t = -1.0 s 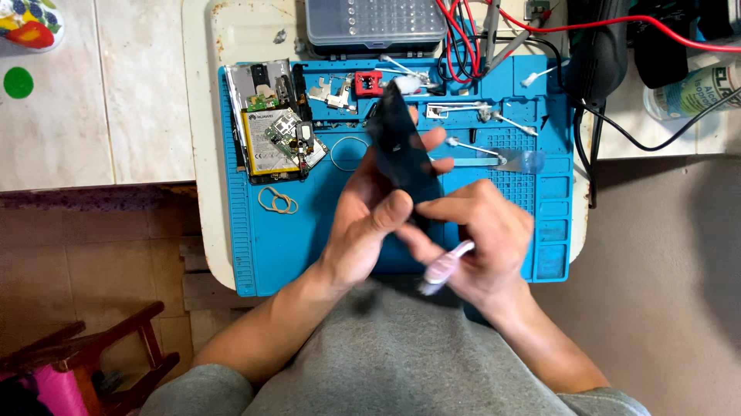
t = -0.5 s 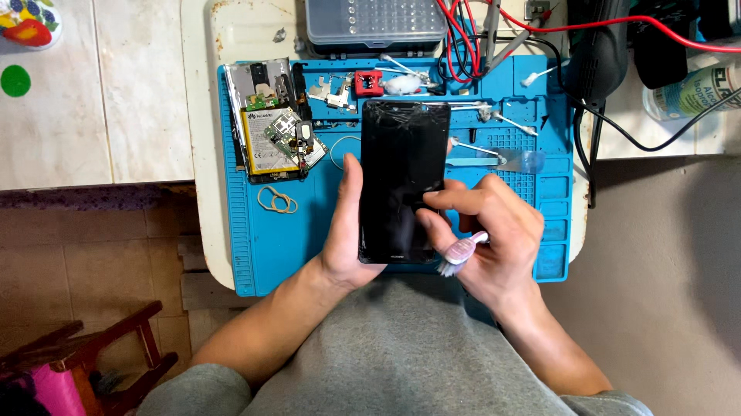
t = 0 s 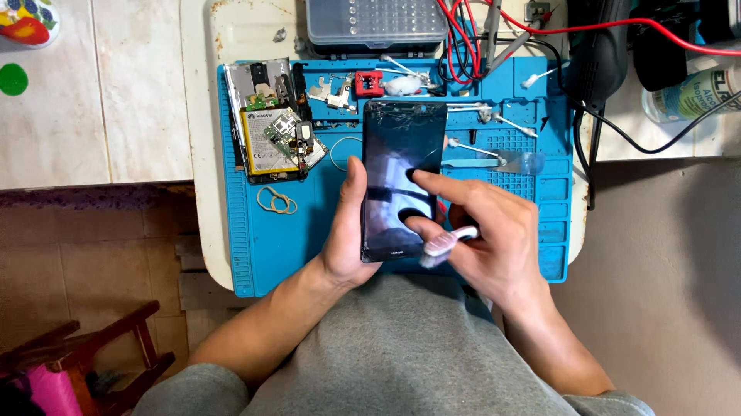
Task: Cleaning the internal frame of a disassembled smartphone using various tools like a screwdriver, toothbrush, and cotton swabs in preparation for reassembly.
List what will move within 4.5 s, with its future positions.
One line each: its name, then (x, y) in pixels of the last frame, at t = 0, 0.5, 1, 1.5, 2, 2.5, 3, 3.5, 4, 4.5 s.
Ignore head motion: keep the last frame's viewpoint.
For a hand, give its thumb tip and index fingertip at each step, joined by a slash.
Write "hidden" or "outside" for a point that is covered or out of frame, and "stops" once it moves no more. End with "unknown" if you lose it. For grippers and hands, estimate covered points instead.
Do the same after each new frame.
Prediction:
phone screen and frame assembly: (402, 180) (389, 174) (381, 142) (395, 150) (380, 142) (394, 48) (382, 18) (385, 31) stops
white and pink toothbrush: (467, 233) (467, 232) (487, 201) (500, 245) (472, 201) (473, 115) (458, 99) (462, 110) (447, 185) (437, 186)
left hand: (352, 161)/(426, 161) (344, 158)/(420, 169) (353, 142)/(422, 138) (401, 184)/(397, 106) (348, 151)/(411, 135) (383, 233)/(404, 152) (395, 265)/(446, 212) (404, 266)/(450, 216) (404, 257)/(428, 218) (333, 191)/(321, 155)
right hand: (406, 227)/(421, 179) (414, 230)/(415, 223) (432, 212)/(436, 205) (433, 223)/(450, 201) (427, 205)/(438, 214) (432, 106)/(437, 126) (425, 73)/(421, 95) (430, 97)/(406, 101) (422, 187)/(418, 150) (429, 192)/(422, 169)

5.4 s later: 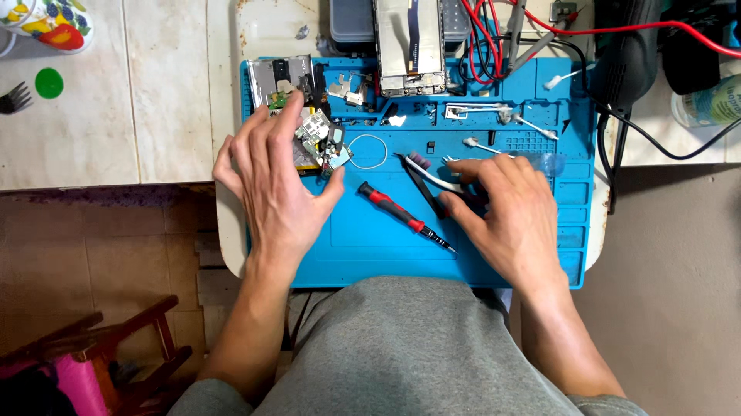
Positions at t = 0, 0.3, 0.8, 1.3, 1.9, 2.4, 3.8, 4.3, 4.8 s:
white and pink toothbrush: (454, 188) (517, 214) stops
phone motherboard: (322, 141) (324, 144) (315, 151) (410, 193) (431, 184) (400, 205) (414, 212) (484, 153) (435, 143)
small black speaker module: (335, 143) (353, 151) (357, 165) stops
left hand: (344, 168)/(296, 101) (340, 171)/(299, 105) (329, 170)/(269, 108) (388, 222)/(386, 146) (408, 211)/(399, 164) (421, 205)/(423, 160) (405, 227)/(399, 166) (378, 205)/(368, 158) (276, 273)/(296, 233)
right hand: (443, 196)/(454, 166) (434, 189)/(442, 162) (413, 198)/(417, 167) (424, 202)/(424, 205) (427, 213)/(428, 185) (415, 224)/(418, 211) (423, 237)/(458, 194) (476, 185)/(526, 138) (443, 166)/(470, 144)

